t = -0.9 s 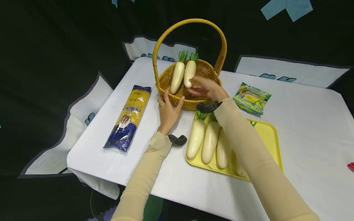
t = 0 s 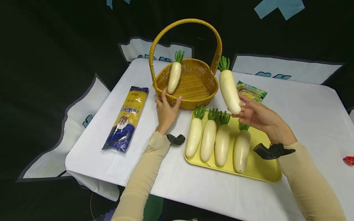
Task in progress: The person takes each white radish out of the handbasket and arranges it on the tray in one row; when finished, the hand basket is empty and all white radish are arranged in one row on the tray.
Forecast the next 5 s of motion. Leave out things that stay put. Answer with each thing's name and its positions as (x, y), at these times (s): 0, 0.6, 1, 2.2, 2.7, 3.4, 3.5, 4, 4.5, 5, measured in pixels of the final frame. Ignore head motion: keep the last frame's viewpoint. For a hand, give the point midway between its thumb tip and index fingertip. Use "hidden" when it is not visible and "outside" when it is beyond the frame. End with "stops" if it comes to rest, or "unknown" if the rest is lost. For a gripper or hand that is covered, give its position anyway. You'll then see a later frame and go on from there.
white radish with green top: (229, 90) (261, 134) (261, 150) (256, 152) (254, 143) stops
right hand: (231, 97) (263, 142) (261, 157) (246, 120) (215, 99) (186, 82) (183, 80) (178, 78) (177, 80) (173, 80)

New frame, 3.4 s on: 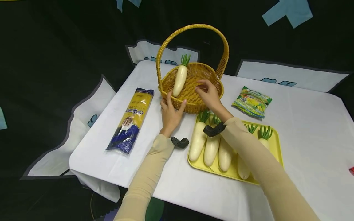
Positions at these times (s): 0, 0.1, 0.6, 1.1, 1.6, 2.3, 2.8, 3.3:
white radish with green top: (180, 80) (180, 80) (180, 80) (180, 80) (181, 81) (179, 81) (181, 79) (196, 78)
right hand: (191, 85) (188, 84) (183, 81) (182, 83) (178, 83) (176, 83) (179, 80) (195, 79)

